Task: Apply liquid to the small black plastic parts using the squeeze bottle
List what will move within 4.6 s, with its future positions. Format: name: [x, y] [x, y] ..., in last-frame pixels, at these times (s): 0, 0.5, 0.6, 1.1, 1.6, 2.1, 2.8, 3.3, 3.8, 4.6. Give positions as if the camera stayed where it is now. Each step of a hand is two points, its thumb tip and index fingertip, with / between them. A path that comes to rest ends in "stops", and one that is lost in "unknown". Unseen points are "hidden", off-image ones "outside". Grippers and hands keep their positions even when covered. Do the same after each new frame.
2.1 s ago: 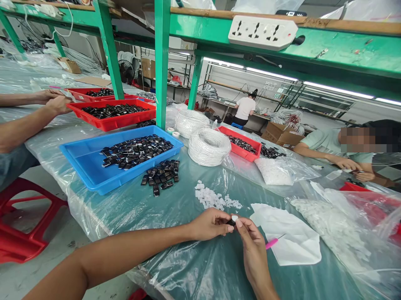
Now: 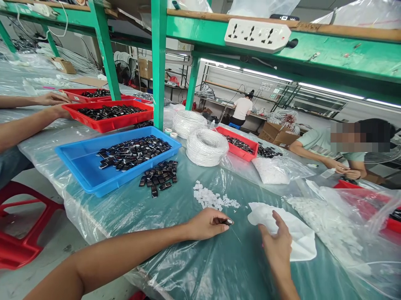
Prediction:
translucent squeeze bottle: [257, 217] [256, 218] [259, 216] [257, 222] [253, 227] [253, 229] stops
right hand: [260, 221]/[272, 211] [256, 217]/[259, 213] [262, 217]/[256, 216] [263, 219]/[261, 228] [255, 221]/[251, 222] [253, 224]/[252, 224] [252, 225]/[251, 226] stops

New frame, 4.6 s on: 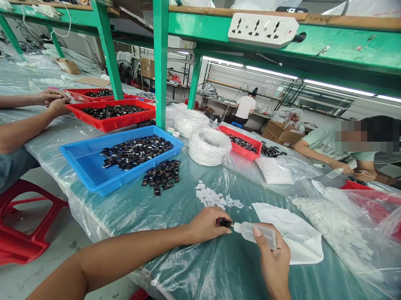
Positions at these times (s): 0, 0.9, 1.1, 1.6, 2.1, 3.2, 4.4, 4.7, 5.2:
right hand: [256, 226]/[255, 229] [254, 228]/[255, 231] [252, 229]/[255, 229] [253, 231]/[256, 230] [254, 230]/[256, 230] [258, 227]/[258, 227] [265, 225]/[259, 226] [259, 227]/[258, 227] [254, 230]/[256, 230]

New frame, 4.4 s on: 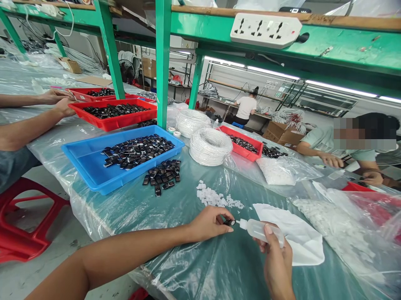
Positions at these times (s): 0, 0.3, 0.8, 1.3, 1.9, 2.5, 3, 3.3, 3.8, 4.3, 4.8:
translucent squeeze bottle: [263, 232] [260, 235] [258, 237] [260, 236] [257, 240] [265, 233] [257, 237] [257, 239] [258, 237] [265, 228] [261, 231]
right hand: [266, 226]/[260, 227] [260, 228]/[259, 227] [255, 230]/[257, 231] [260, 228]/[258, 230] [252, 233]/[256, 233] [269, 227]/[261, 226] [255, 230]/[256, 230] [249, 236]/[256, 232] [255, 230]/[257, 230] [270, 224]/[262, 224] [262, 225]/[257, 225]

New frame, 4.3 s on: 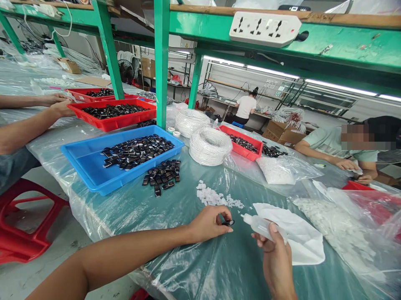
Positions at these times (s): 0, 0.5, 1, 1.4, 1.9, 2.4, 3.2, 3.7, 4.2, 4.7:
translucent squeeze bottle: [265, 227] [261, 230] [257, 234] [264, 230] [266, 220] [261, 220] stops
small black plastic part: [226, 221] [227, 221] [227, 223] [227, 222] [227, 222] [230, 229] [237, 260] [237, 251] [235, 238] [232, 223]
left hand: [235, 232]/[232, 224] [236, 233]/[228, 221] [237, 235]/[228, 222] [236, 234]/[228, 222] [236, 232]/[230, 222] [238, 241]/[236, 232] [238, 275]/[244, 264] [238, 266]/[244, 255] [239, 248]/[242, 241] [240, 230]/[237, 231]
right hand: [270, 224]/[262, 224] [262, 224]/[257, 224] [255, 228]/[257, 226] [267, 225]/[261, 222] [269, 222]/[268, 215] [257, 219]/[265, 213] [228, 225]/[222, 210] [232, 222]/[223, 217] [237, 221]/[235, 217] [242, 227]/[241, 219]

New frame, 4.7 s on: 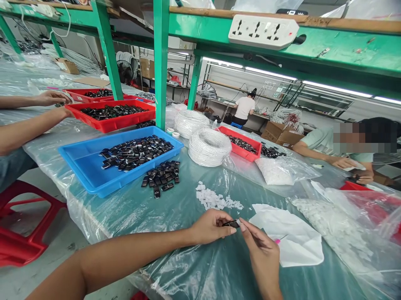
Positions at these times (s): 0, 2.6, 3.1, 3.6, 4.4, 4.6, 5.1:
left hand: [239, 231]/[236, 233] [236, 235]/[236, 223] [236, 232]/[236, 221] [236, 226]/[238, 222] [239, 227]/[242, 229] [241, 229]/[245, 231] [239, 230]/[245, 228]

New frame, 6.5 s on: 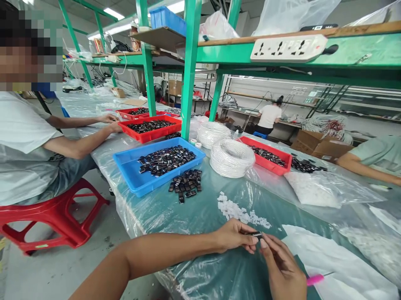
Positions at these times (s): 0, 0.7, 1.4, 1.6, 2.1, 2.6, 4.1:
small black plastic part: hidden hidden hidden [207, 181] [261, 226] [260, 237] [253, 230]
left hand: [265, 241]/[267, 241] [212, 161]/[214, 160] [195, 180]/[198, 179] [210, 182]/[211, 183] [263, 222]/[265, 228] [259, 225]/[269, 230] [262, 242]/[264, 233]
right hand: [264, 245]/[262, 237] [264, 249]/[257, 238] [255, 253]/[247, 245] [257, 253]/[248, 242] [279, 253]/[272, 240] [267, 249]/[262, 235] [298, 255]/[302, 241]

